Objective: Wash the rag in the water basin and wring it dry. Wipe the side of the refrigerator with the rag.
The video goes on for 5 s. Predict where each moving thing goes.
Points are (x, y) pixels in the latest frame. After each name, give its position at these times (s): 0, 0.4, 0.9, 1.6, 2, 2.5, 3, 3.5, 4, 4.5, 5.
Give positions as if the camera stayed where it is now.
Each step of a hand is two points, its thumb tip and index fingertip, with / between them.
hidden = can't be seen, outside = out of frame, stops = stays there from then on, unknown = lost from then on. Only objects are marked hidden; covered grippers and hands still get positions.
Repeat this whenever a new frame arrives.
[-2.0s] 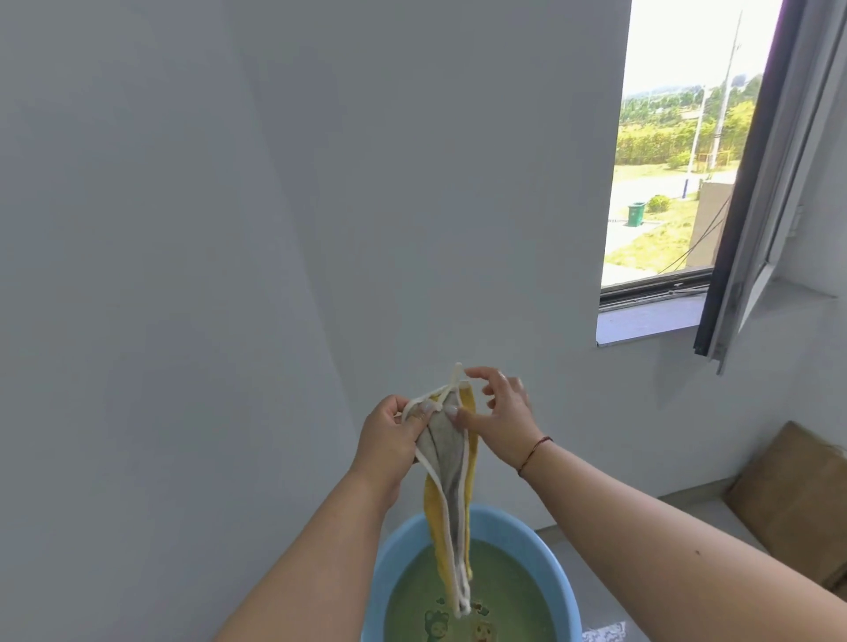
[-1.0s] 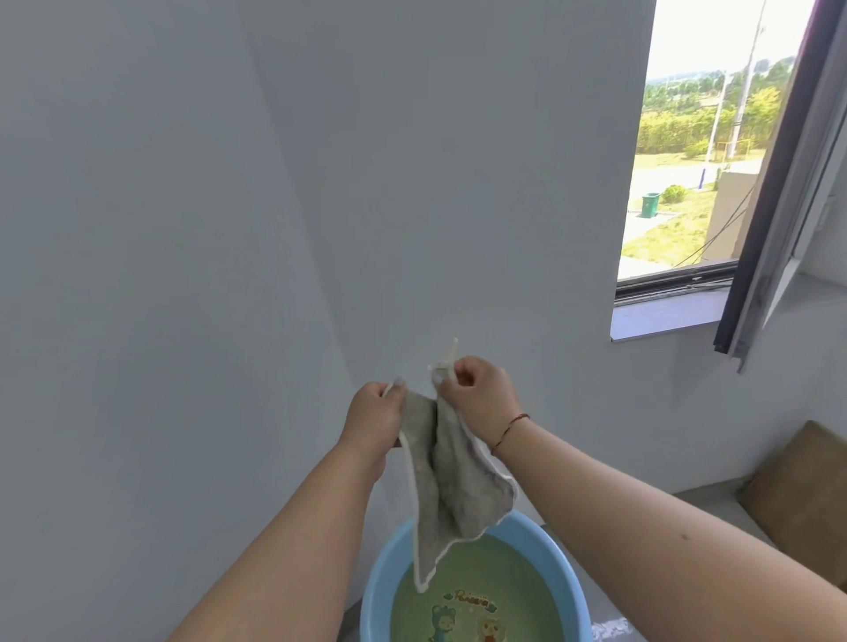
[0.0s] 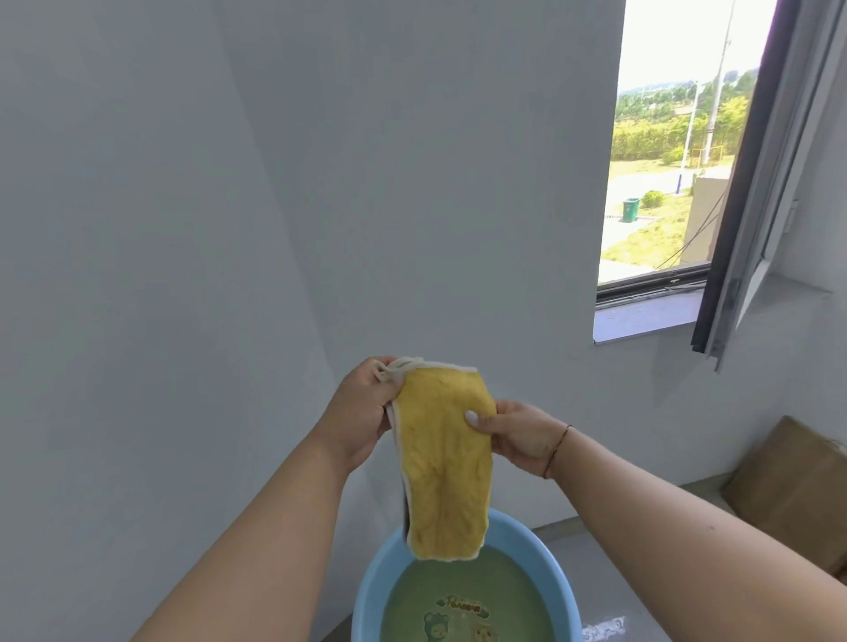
yellow and gray rag: (445, 461) (461, 489) (580, 475) outside outside outside outside hidden hidden hidden hidden
left hand: (403, 366)/(416, 367) (436, 441)/(450, 443) (558, 446)/(545, 424) outside outside outside outside unknown
right hand: (460, 416)/(450, 421) (466, 438)/(463, 429) (607, 467)/(608, 438) outside outside outside unknown

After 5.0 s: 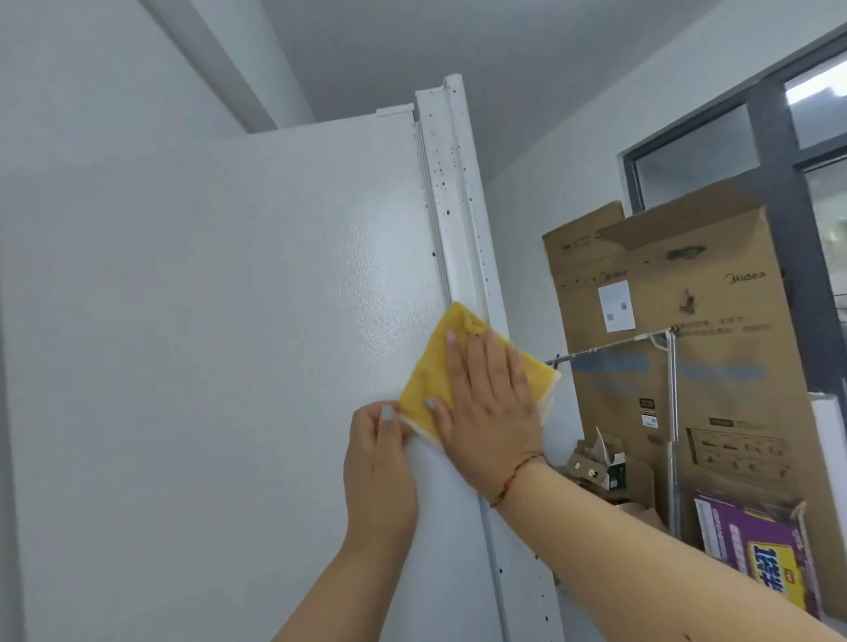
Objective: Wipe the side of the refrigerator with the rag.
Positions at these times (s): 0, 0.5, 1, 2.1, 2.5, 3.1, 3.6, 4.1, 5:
yellow and gray rag: (470, 371) (443, 256) (429, 122) (460, 331) (478, 403) (499, 476) (508, 495) (514, 552) outside
left hand: (383, 410)/(409, 411) (389, 347)/(389, 333) (417, 336)/(413, 318) (393, 375)/(397, 348) (397, 398)/(400, 388) (419, 449)/(434, 449) (439, 483)/(463, 467) (467, 561)/(468, 528) outside
right hand: (433, 394)/(463, 334) (394, 288)/(436, 221) (380, 149)/(417, 77) (402, 377)/(463, 302) (428, 433)/(480, 374) (439, 537)/(488, 440) (453, 540)/(493, 459) (499, 578)/(512, 512) outside

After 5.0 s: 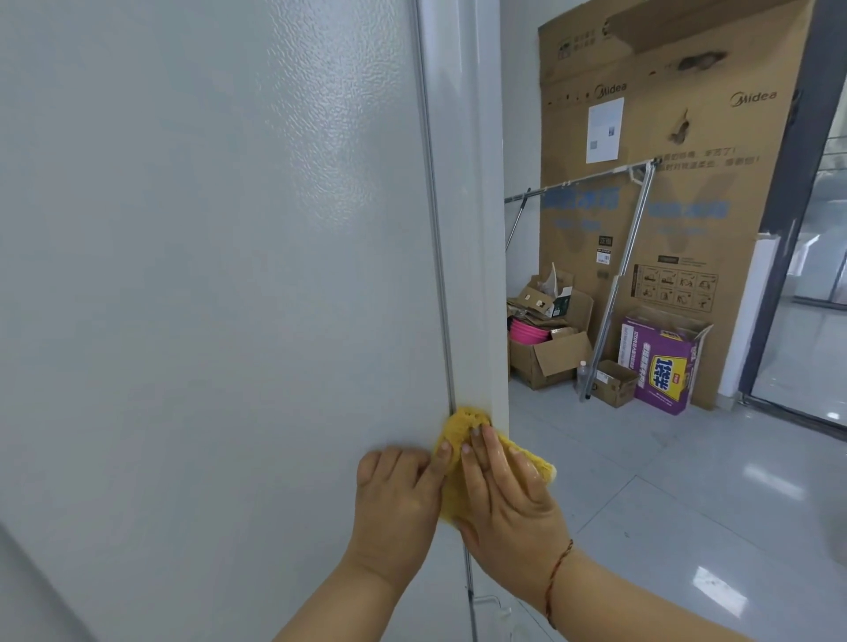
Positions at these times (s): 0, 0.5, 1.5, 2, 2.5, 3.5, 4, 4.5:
yellow and gray rag: (476, 463) (481, 510) (475, 588) (489, 576) (491, 554) (499, 566) (496, 526) (495, 549)
left hand: (431, 473)/(445, 442) (457, 500)/(446, 508) (447, 534)/(449, 502) (472, 537)/(473, 548) (488, 513)/(486, 513) (493, 523)/(500, 523) (479, 500)/(488, 508) (469, 510)/(482, 531)
right hand: (458, 502)/(477, 440) (473, 568)/(485, 494) (467, 550)/(482, 525) (513, 529)/(491, 568) (531, 495)/(465, 533) (535, 505)/(481, 545) (540, 502)/(507, 524) (549, 513)/(516, 531)

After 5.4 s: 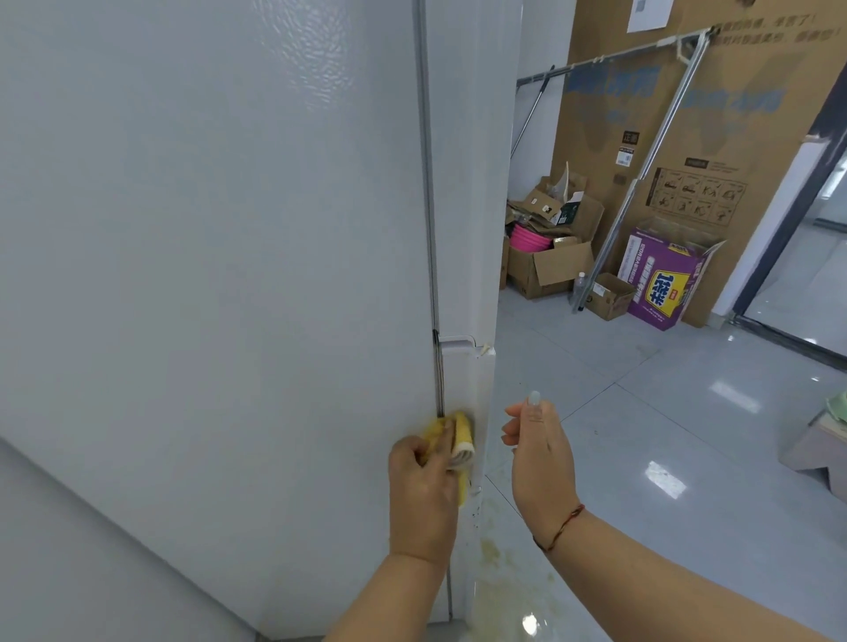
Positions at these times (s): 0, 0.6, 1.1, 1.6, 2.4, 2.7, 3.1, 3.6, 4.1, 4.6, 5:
yellow and gray rag: (454, 450) (461, 373) (466, 439) (464, 491) (466, 569) (463, 580) (428, 510) (462, 535) (467, 587) (458, 506) (460, 525)
left hand: (446, 440)/(438, 449) (464, 354)/(458, 389) (468, 416)/(470, 440) (467, 487)/(465, 472) (452, 554)/(458, 547) (437, 558)/(446, 555) (422, 506)/(422, 489) (467, 543)/(467, 523) (446, 550)/(461, 549) (441, 506)/(435, 478) (448, 530)/(446, 509)
right hand: (537, 390)/(504, 416) (548, 387)/(515, 398) (528, 404)/(499, 413) (509, 480)/(481, 479) (503, 556)/(485, 548) (482, 552)/(472, 558) (483, 567)/(478, 566) (499, 553)/(489, 562) (477, 569)/(474, 551) (472, 504)/(478, 485) (462, 536)/(467, 511)

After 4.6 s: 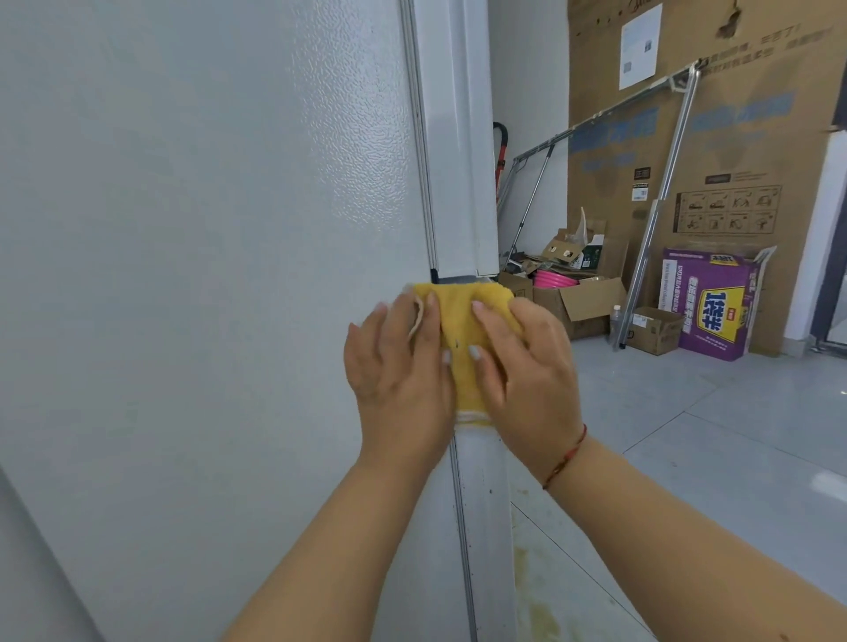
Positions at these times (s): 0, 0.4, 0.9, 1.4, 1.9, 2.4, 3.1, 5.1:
yellow and gray rag: (462, 344) (471, 410) (475, 496) (474, 603) (478, 598) (471, 627) outside hidden
left hand: (434, 345)/(423, 296) (452, 426)/(447, 379) (449, 501)/(456, 464) (451, 601)/(448, 543) (442, 571)/(447, 566) (443, 595)/(446, 559) outside unknown
right hand: (485, 338)/(491, 299) (475, 429)/(481, 380) (502, 518)/(488, 474) (492, 600)/(474, 575) (544, 551)/(524, 526) (506, 581)/(489, 585) outside unknown

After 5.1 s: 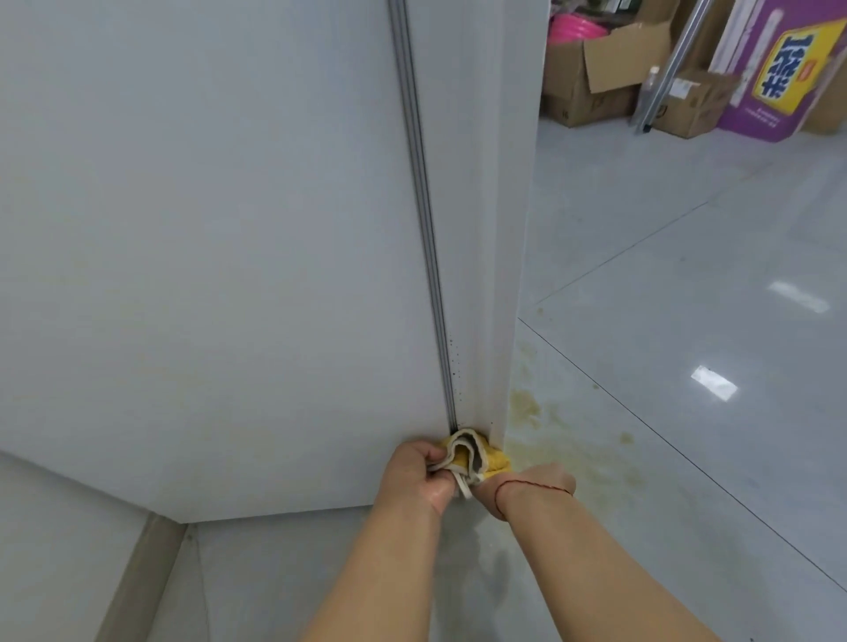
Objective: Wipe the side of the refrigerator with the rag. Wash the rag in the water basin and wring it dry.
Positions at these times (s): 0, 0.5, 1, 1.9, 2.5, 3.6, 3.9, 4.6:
yellow and gray rag: hidden hidden (470, 290) outside hidden hidden hidden hidden

